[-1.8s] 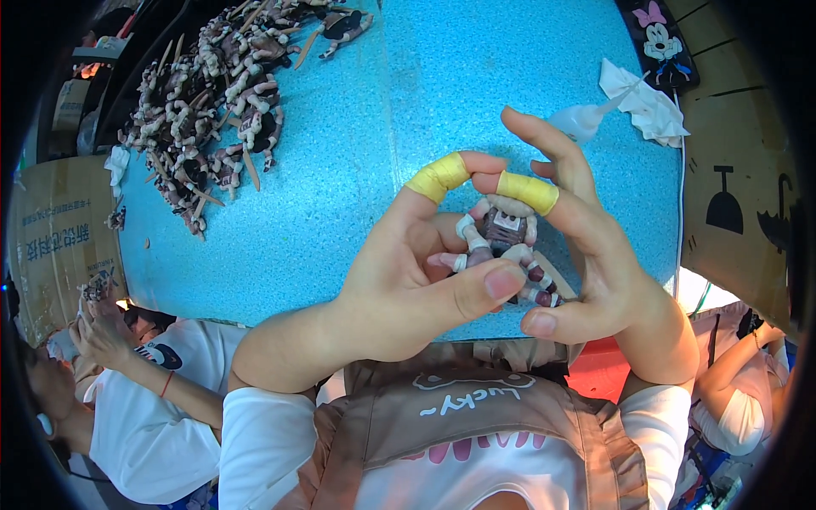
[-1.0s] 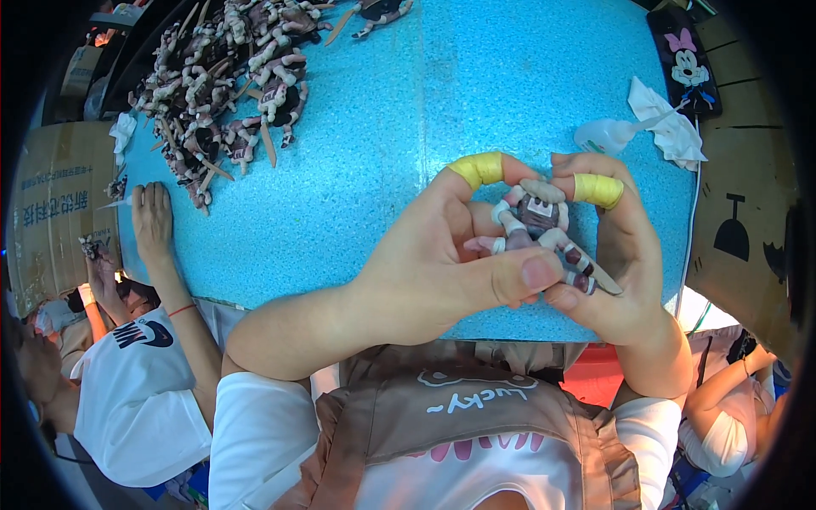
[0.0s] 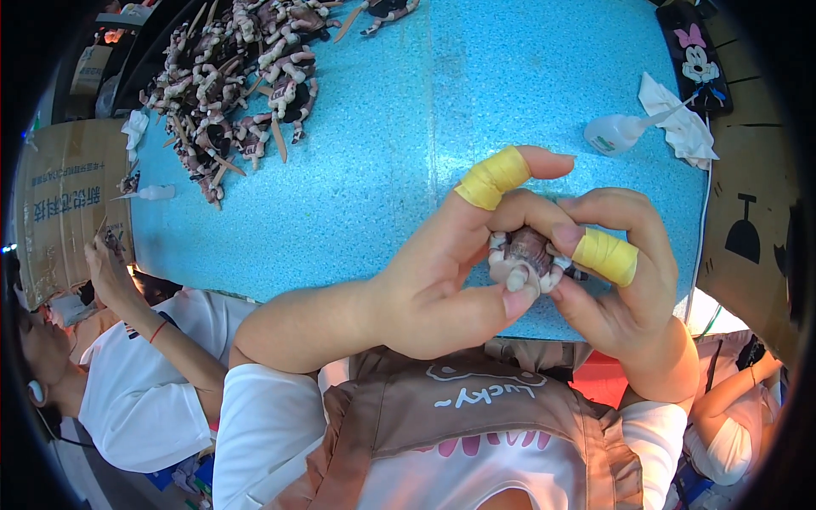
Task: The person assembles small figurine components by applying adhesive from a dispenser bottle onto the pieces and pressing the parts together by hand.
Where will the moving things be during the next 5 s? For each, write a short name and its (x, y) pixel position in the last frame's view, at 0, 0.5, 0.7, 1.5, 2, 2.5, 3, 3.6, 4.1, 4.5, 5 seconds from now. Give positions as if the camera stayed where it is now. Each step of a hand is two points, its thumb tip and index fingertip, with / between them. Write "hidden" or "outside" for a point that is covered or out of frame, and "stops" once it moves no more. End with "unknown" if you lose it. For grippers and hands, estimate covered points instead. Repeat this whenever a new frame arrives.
brown and white figurine with sword: (527, 258) (523, 259) (520, 229) hidden hidden hidden hidden hidden hidden hidden hidden
brown and white figurine with sword: (389, 8) (389, 8) (389, 8) outside (524, 133) (456, 201) (460, 209) (457, 208) (457, 198) (474, 193) (474, 182)
translucent glue bottle with long nozzle: (617, 133) (617, 133) (617, 133) (606, 116) (669, 142) (665, 353) (645, 363) (634, 361) (645, 353) (658, 347) (657, 346)
left hand: (531, 305)/(539, 146) (519, 303)/(546, 158) (527, 253)/(530, 144) (417, 11)/outside (469, 91)/(505, 83) (512, 219)/(523, 148) (521, 231)/(526, 171) (521, 233)/(527, 174) (516, 230)/(522, 166) (512, 229)/(518, 160) (515, 221)/(508, 138)
right hand: (543, 282)/(562, 236) (545, 281)/(559, 234) (590, 262)/(672, 184) (597, 135)/(604, 108) (669, 173)/(663, 115) (644, 407)/(700, 344) (628, 412)/(666, 384) (608, 397)/(648, 383) (620, 396)/(660, 371) (624, 388)/(673, 363) (629, 399)/(678, 362)

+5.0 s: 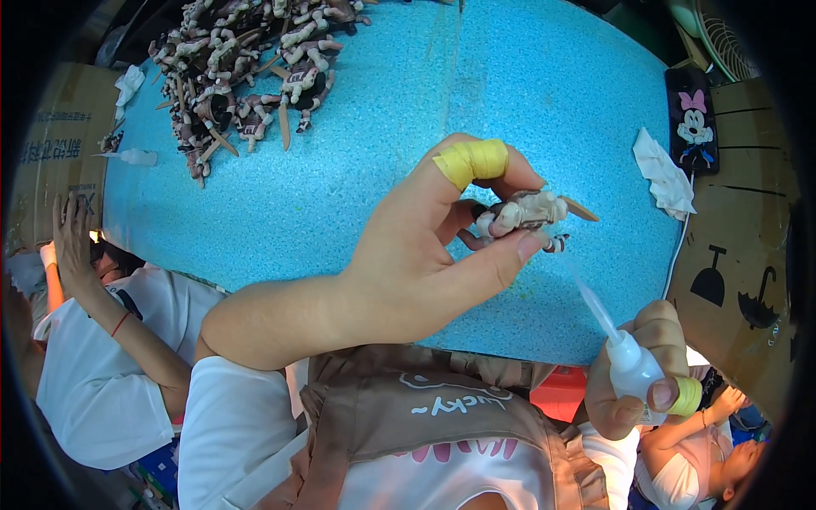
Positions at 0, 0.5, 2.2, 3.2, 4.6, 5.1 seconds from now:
brown and white figurine with sword: (520, 217) (518, 219) (502, 236) (522, 269) (530, 270) (547, 259)
translucent glue bottle with long nozzle: (634, 370) (629, 364) (605, 167) stops
small beige figurine neck piece: hidden hidden hidden (566, 271) (536, 290) (569, 236)
left hand: (518, 250)/(529, 174) (512, 253)/(519, 171) (493, 231)/(507, 201) (525, 290)/(548, 246) (522, 281)/(549, 250) (544, 296)/(536, 192)
right hand: (607, 414)/(650, 384) (602, 399)/(640, 376) (706, 273)/(710, 268) (554, 295)/(583, 275) (539, 294)/(560, 270) (543, 336)/(589, 221)

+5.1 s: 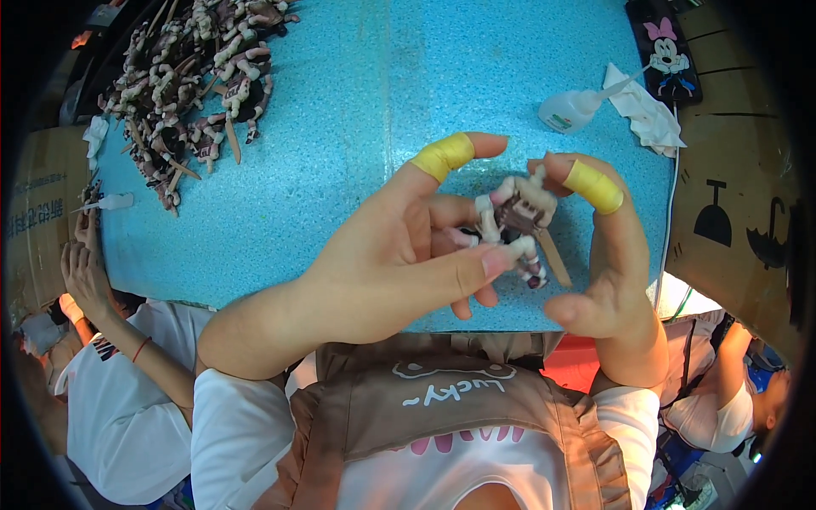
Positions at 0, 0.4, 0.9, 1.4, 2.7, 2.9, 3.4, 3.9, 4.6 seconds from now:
brown and white figurine with sword: (514, 219) (522, 233) (515, 245) (513, 246) (524, 216) (520, 227) (497, 237) (456, 110) hidden
translucent glue bottle with long nozzle: (570, 110) (570, 110) (570, 110) (570, 110) (570, 110) (570, 110) (570, 110) (563, 107) (549, 109)
small beige figurine neck piece: (535, 190) (530, 198) (520, 205) (515, 205) (544, 189) (525, 231) (502, 245) hidden hidden
left hand: (513, 263)/(493, 149) (527, 273)/(508, 157) (509, 306)/(497, 184) (509, 311)/(492, 186) (514, 292)/(509, 152) (523, 279)/(520, 152) (500, 262)/(518, 168) (471, 63)/(471, 56) (334, 32)/(336, 10)
right hand: (526, 306)/(555, 169) (523, 297)/(534, 172) (518, 307)/(533, 189) (511, 318)/(526, 198) (525, 294)/(529, 172) (524, 245)/(536, 199) (512, 261)/(543, 209) (563, 128)/(576, 106) (546, 132)/(562, 110)

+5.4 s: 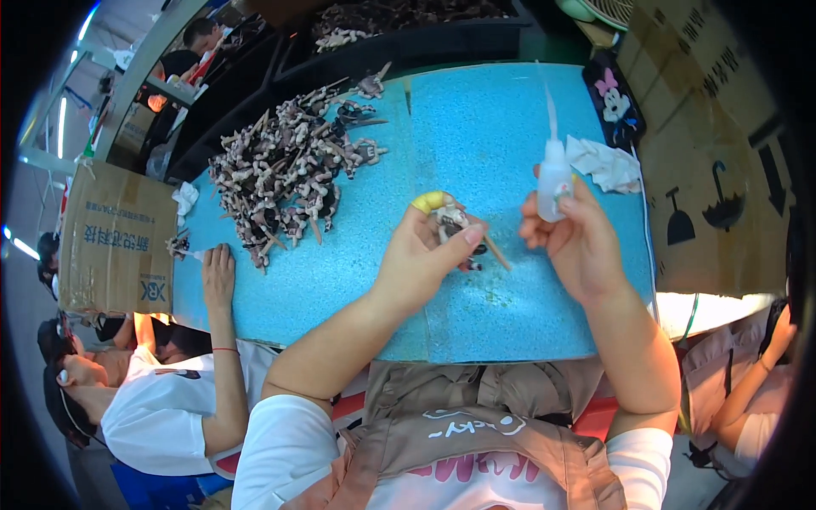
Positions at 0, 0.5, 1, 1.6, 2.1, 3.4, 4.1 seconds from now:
translucent glue bottle with long nozzle: (555, 186) (557, 295) (536, 303) (532, 302) (533, 305) (546, 299) (575, 197)
left hand: (473, 228)/(461, 200) (466, 261)/(465, 223) (468, 262)/(466, 221) (469, 264)/(465, 222) (468, 262)/(464, 220) (463, 258)/(458, 216) (463, 248)/(462, 209)
right hand: (564, 191)/(540, 174) (568, 334)/(592, 276) (545, 356)/(567, 313) (538, 351)/(561, 317) (535, 355)/(556, 320) (546, 339)/(568, 308) (560, 219)/(564, 191)

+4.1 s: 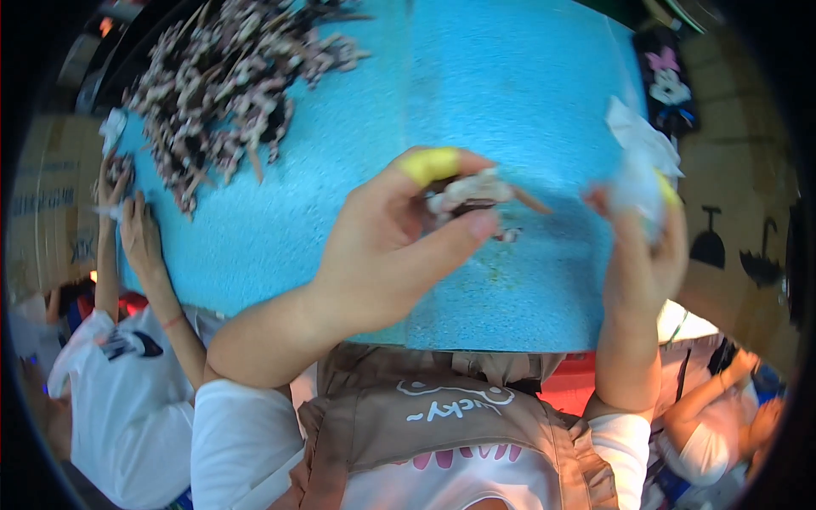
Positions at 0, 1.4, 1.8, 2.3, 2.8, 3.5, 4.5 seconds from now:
brown and white figurine with sword: (469, 200) (472, 235) (495, 259) (489, 258) (509, 253) (502, 262) (517, 243)
translucent glue bottle with long nozzle: (637, 194) (580, 154) stops
small beige figurine neck piece: hidden hidden (603, 307) (542, 260) (533, 261) (509, 281) (519, 206)
left hand: (483, 227)/(483, 165) (471, 244)/(475, 201) (493, 276)/(509, 232) (503, 283)/(510, 239) (492, 278)/(519, 229) (478, 276)/(515, 236) (510, 291)/(512, 185)
right hand: (609, 212)/(616, 175) (711, 267)/(718, 262) (590, 315)/(612, 307) (540, 273)/(556, 253) (529, 281)/(544, 282) (521, 271)/(532, 250) (514, 292)/(542, 201)

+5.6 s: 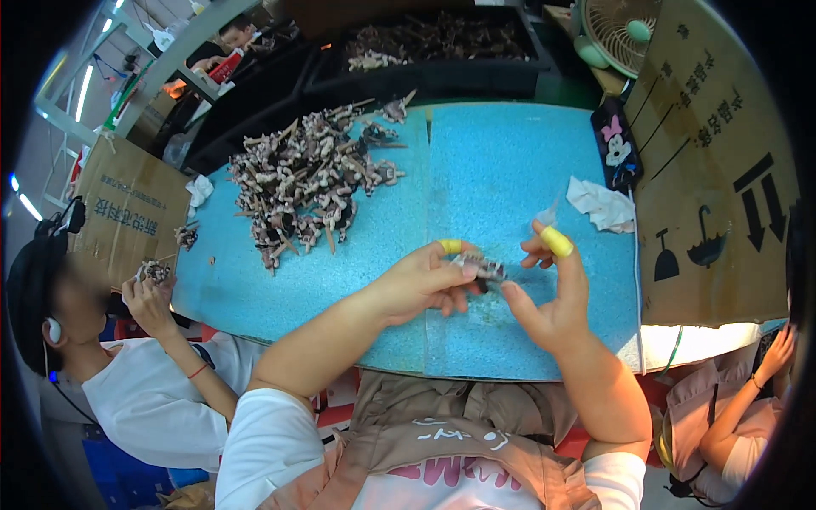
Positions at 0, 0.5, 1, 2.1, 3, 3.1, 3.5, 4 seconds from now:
translucent glue bottle with long nozzle: (544, 222) (544, 222) (522, 208) (522, 206) (533, 204) (530, 203) (532, 209) (539, 204)
left hand: (470, 264)/(474, 248) (419, 85)/(402, 70) (396, 121)/(392, 95) (419, 190)/(413, 162) (418, 188)/(415, 163) (419, 189)/(417, 163) (422, 192)/(417, 162) (431, 185)/(422, 154)
right hand: (502, 286)/(531, 225) (531, 255)/(561, 209) (510, 234)/(533, 200) (514, 230)/(523, 206) (515, 226)/(529, 205) (516, 226)/(531, 203) (517, 231)/(536, 202) (523, 225)/(543, 197)

